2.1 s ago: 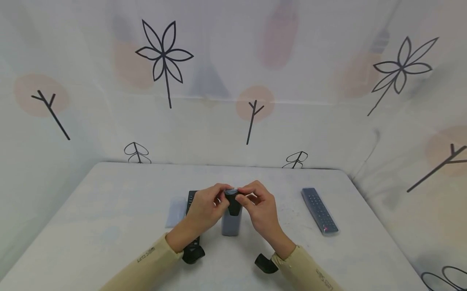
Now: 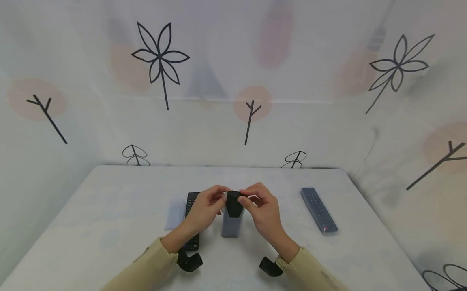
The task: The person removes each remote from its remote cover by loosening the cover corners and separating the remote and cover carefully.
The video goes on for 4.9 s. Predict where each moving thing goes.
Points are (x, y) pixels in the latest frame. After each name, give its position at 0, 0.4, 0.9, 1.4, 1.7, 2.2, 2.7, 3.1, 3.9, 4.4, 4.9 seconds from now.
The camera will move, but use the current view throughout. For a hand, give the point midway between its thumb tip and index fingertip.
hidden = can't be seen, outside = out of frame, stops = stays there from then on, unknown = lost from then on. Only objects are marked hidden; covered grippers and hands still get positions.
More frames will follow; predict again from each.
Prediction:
left hand: (235, 195) (236, 194) (233, 195) (229, 201) (230, 204) (229, 206) (227, 212) (227, 213) (228, 220) (228, 224) (228, 225)
right hand: (246, 196) (254, 190) (247, 197) (249, 204) (248, 204) (248, 207) (249, 213) (249, 214) (248, 221) (246, 223) (246, 225)

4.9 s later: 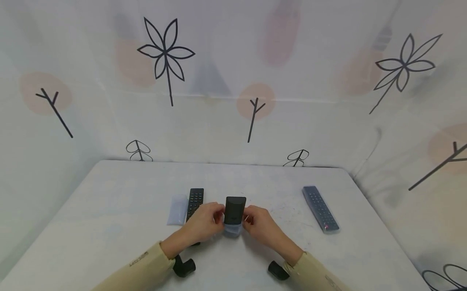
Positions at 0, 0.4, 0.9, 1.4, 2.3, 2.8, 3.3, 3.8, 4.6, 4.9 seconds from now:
black remote control: (234, 215) (234, 213) (234, 204) (237, 206) (238, 209) (238, 209) (242, 207) (244, 202) (252, 199) (252, 201)
translucent blue remote cover: (233, 230) (233, 229) (232, 228) (234, 229) (235, 231) (235, 231) (235, 229) (230, 213) (230, 204) (229, 206)
left hand: (230, 221) (230, 223) (230, 224) (230, 226) (230, 227) (231, 228) (231, 226) (231, 215) (233, 214) (231, 209)
right hand: (248, 222) (247, 223) (247, 224) (248, 226) (260, 198) (259, 191) (259, 190) (265, 186) (271, 184) (271, 187)

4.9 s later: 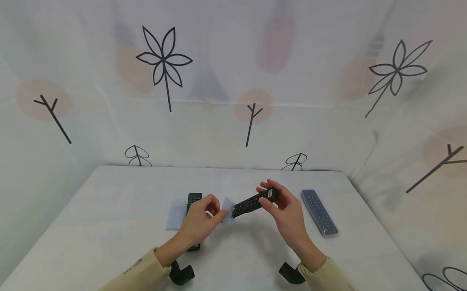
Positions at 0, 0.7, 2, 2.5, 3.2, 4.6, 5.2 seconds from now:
black remote control: (250, 205) (251, 205) (249, 206) (252, 209) (255, 210) (261, 212) (261, 211)
translucent blue remote cover: (228, 210) (225, 210) (218, 202) stops
left hand: (230, 213) (226, 212) (218, 201) (214, 201) (210, 200) stops
right hand: (269, 191) (269, 195) (273, 205) (278, 209) (283, 210) (289, 213) (290, 213)

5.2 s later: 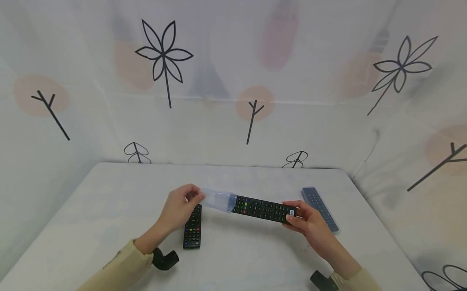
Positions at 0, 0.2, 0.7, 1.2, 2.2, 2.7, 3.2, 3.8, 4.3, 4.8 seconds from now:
black remote control: (263, 209) (264, 209) (268, 209) (265, 215) (261, 225) (259, 220) (254, 225) (241, 225) (233, 216) (230, 213)
translucent blue remote cover: (218, 200) (218, 200) (211, 198) (209, 202) (211, 208) stops
right hand: (291, 211) (292, 211) (297, 210) (295, 211) (290, 214) (290, 208) (281, 203) (261, 199) (250, 194) (243, 194)

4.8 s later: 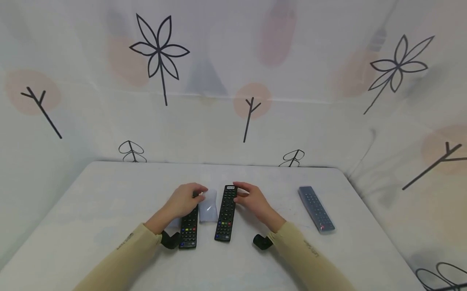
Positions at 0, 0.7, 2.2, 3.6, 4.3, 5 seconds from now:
remote in translucent blue cover: (317, 209) (317, 209) (317, 209) (317, 209) (314, 208) (306, 206)
right hand: (240, 193) (234, 196) (284, 190) (321, 205) (321, 206) (312, 208)

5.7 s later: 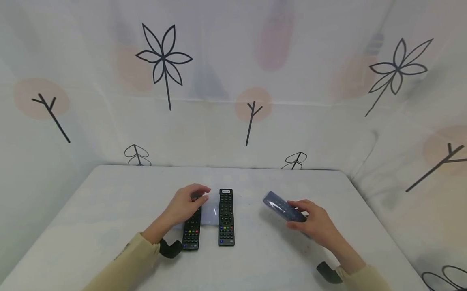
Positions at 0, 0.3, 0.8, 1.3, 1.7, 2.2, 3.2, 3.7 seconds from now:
remote in translucent blue cover: (286, 211) (278, 213) (265, 219) (254, 223) (250, 228) (247, 235) (247, 224) (249, 220)
left hand: (215, 195) (220, 197) (233, 209) (242, 215) (242, 216) (243, 218) (254, 214) (256, 210)
right hand: (294, 214) (285, 218) (272, 224) (261, 230) (255, 232) (252, 236) (258, 213) (259, 214)

